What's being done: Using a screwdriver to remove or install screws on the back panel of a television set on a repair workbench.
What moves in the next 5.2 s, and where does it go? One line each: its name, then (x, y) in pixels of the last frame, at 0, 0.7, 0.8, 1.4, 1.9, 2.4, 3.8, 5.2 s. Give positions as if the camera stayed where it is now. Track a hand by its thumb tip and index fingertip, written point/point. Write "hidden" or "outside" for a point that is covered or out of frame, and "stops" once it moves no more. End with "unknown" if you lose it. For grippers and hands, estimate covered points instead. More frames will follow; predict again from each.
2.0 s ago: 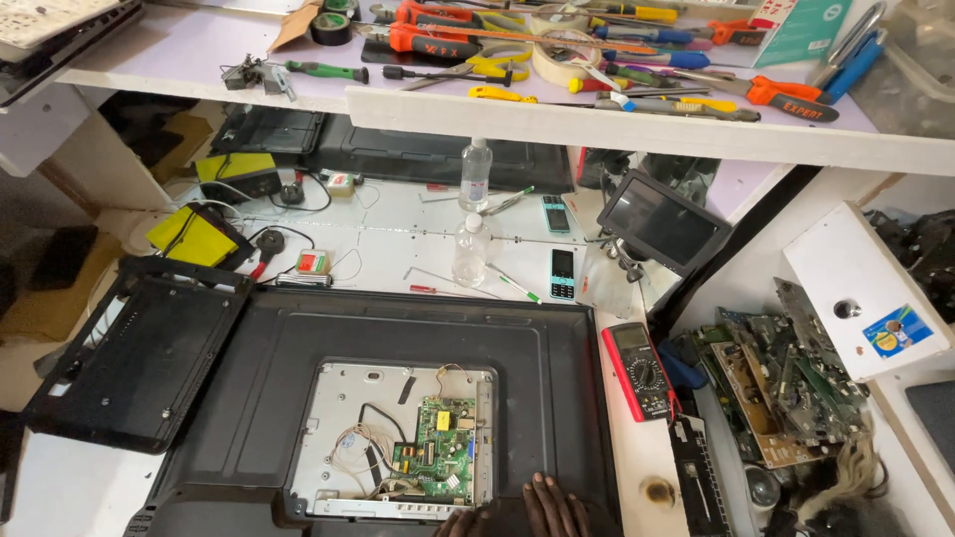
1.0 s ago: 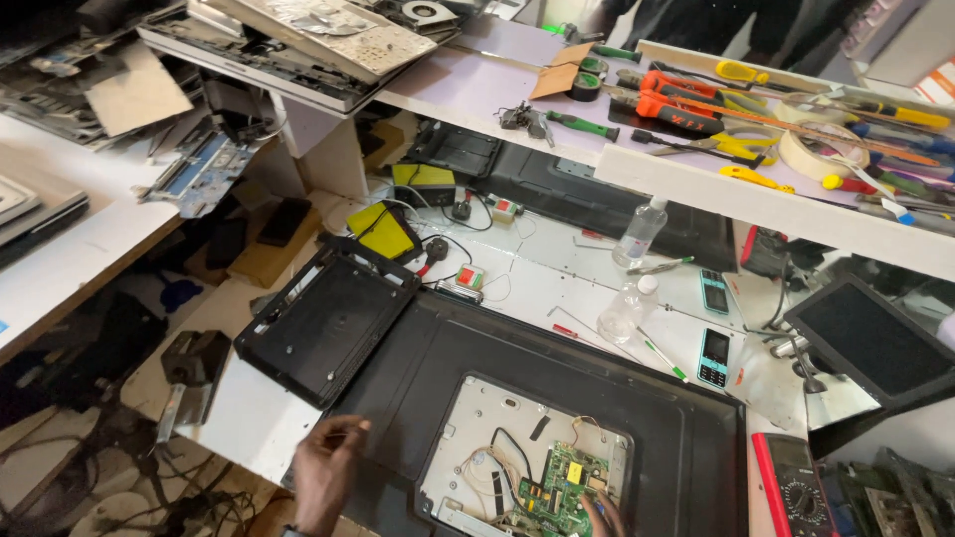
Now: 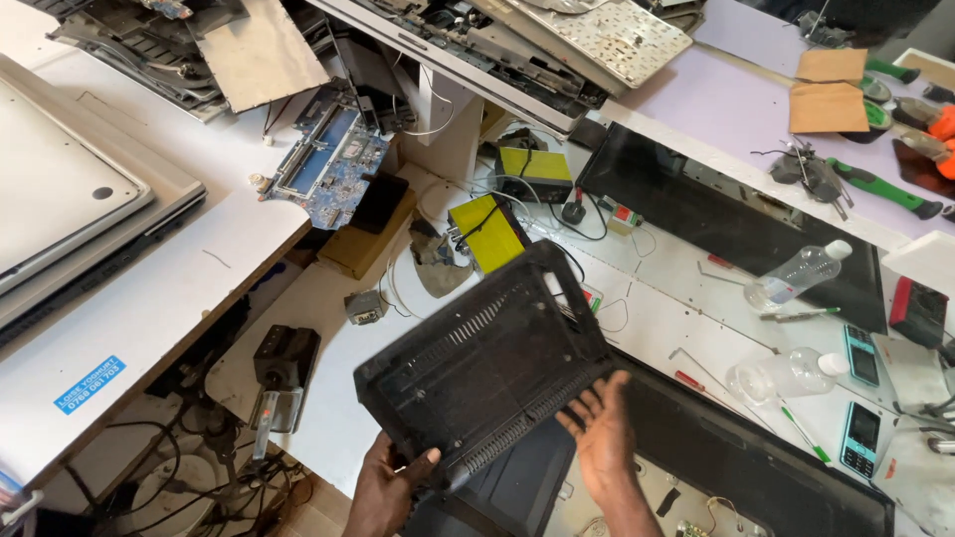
black plastic TV back cover: (485, 370) (656, 534) outside outside outside outside (644, 520) (638, 529)
left hand: (434, 446)/(423, 422) (566, 451)/(560, 427) (592, 467)/(587, 444) (633, 478)/(612, 451) (651, 524)/(622, 467) (639, 522)/(606, 454) outside/(689, 479) (594, 536)/(617, 486)
right hand: (627, 379)/(600, 376) outside/(795, 526) outside outside outside outside outside unknown

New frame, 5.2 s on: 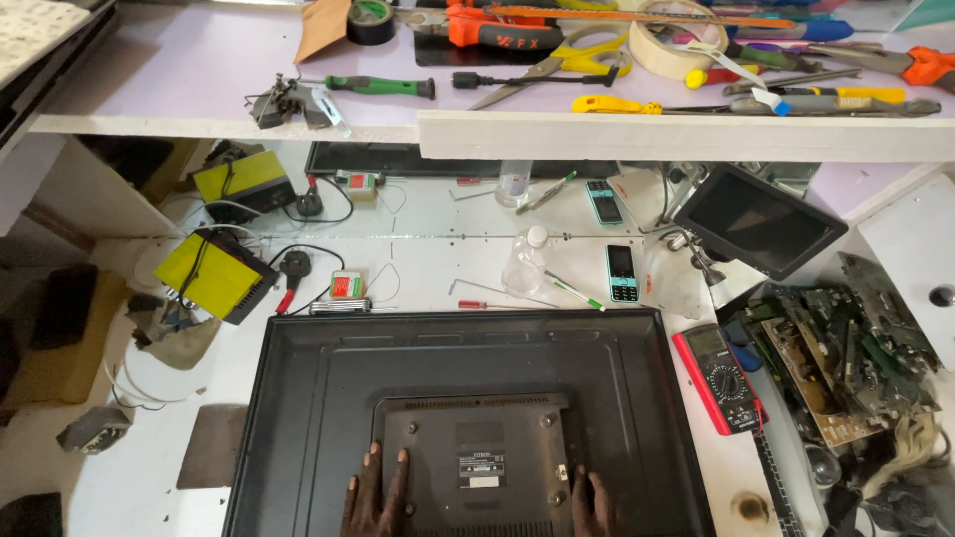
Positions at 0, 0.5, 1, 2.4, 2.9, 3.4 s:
black plastic TV back cover: (475, 465) (477, 470) (483, 447) stops
left hand: (413, 509)/(402, 457) (394, 508)/(399, 457) (407, 518)/(400, 482) (399, 502)/(400, 477) unknown

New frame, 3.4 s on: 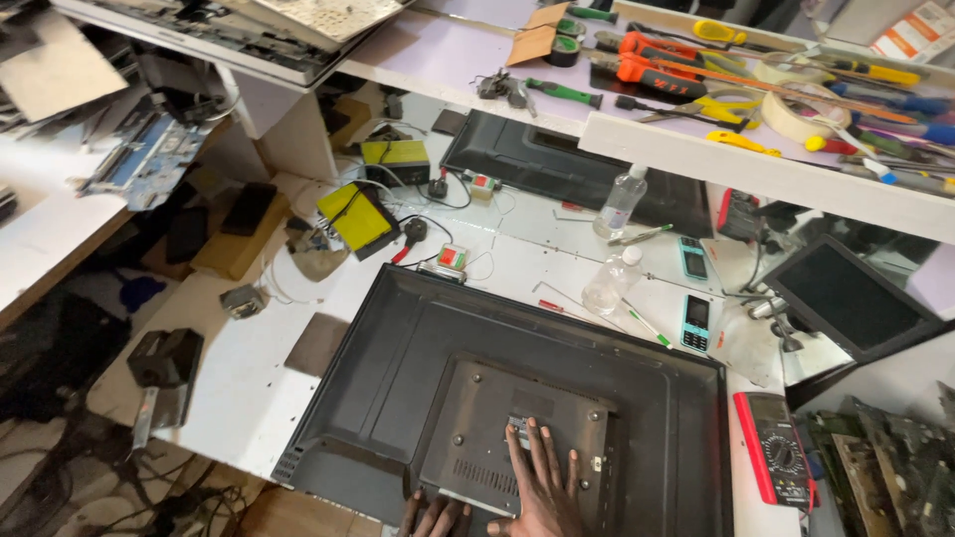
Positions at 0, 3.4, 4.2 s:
long red-handled screwdriver: (563, 310) hidden (383, 346)
left hand: (463, 524)/(470, 504) (263, 367)/(261, 373) (276, 388)/(273, 395)

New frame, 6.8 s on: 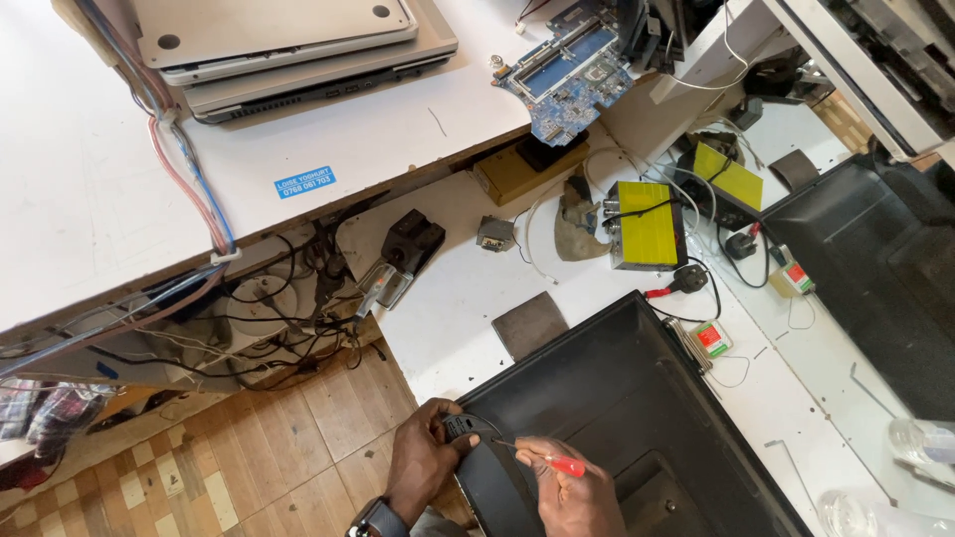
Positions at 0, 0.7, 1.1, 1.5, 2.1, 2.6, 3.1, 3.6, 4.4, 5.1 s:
left hand: (474, 439)/(463, 419) (505, 447)/(515, 441) (500, 445)/(513, 437) (495, 456)/(510, 446) (500, 453)/(512, 454) (524, 466)/(528, 462) (522, 461)/(525, 464) (516, 459)/(503, 479) (502, 456)/(510, 454) (508, 454)/(512, 455)
right hand: (537, 452)/(521, 443) (527, 467)/(510, 425) (513, 461)/(532, 445) (514, 463)/(548, 502) (522, 480)/(532, 467) (530, 459)/(564, 488) (525, 463)/(562, 483) (521, 488)/(522, 458) (511, 468)/(537, 464) (514, 488)/(530, 471)

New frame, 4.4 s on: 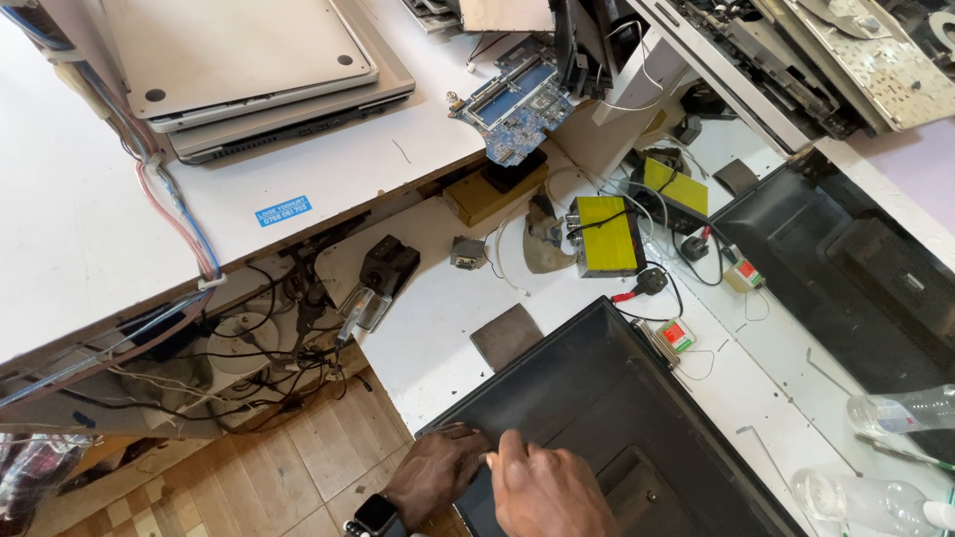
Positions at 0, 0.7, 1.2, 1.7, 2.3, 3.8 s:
long red-handled screwdriver: hidden hidden hidden hidden (557, 419) outside
left hand: (483, 455)/(491, 454) (489, 454)/(493, 455) (489, 453)/(496, 455) (488, 452)/(498, 444) (490, 432)/(486, 406) (492, 484)/(501, 487)
right hand: (491, 465)/(516, 459) (495, 484)/(509, 467) (498, 473)/(517, 468) (497, 460)/(518, 467) (535, 410)/(528, 412) outside/(573, 536)

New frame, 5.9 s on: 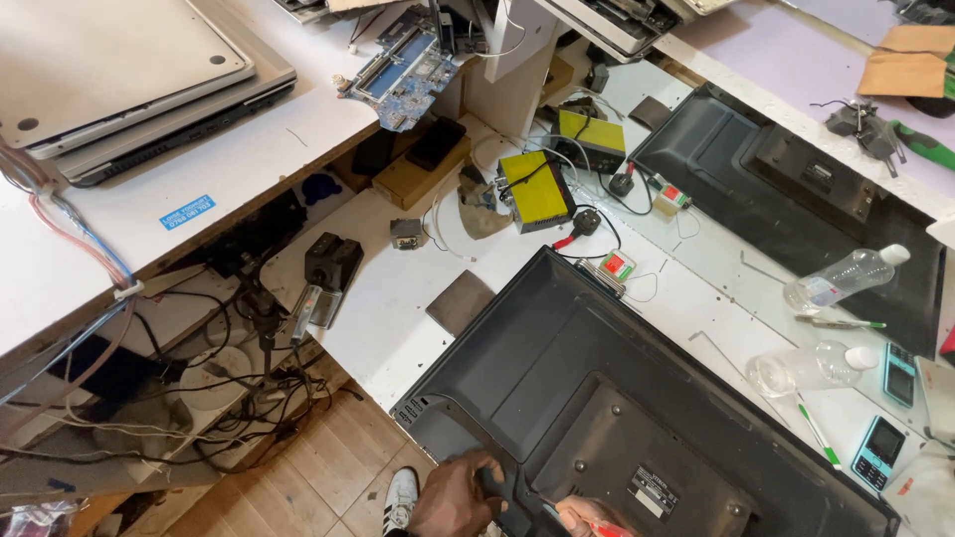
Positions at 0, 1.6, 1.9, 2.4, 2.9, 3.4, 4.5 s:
long red-handled screwdriver: (585, 519) hidden hidden hidden hidden hidden (507, 399)
left hand: (502, 504)/(498, 487) (548, 502)/(547, 500) (539, 497)/(571, 493) (543, 504)/(563, 499) (521, 502)/(530, 467) (524, 491)/(526, 471) (418, 334)/(437, 334)
right hand: (530, 487)/(537, 490) (560, 485)/(588, 523) (595, 504)/(596, 512) unknown

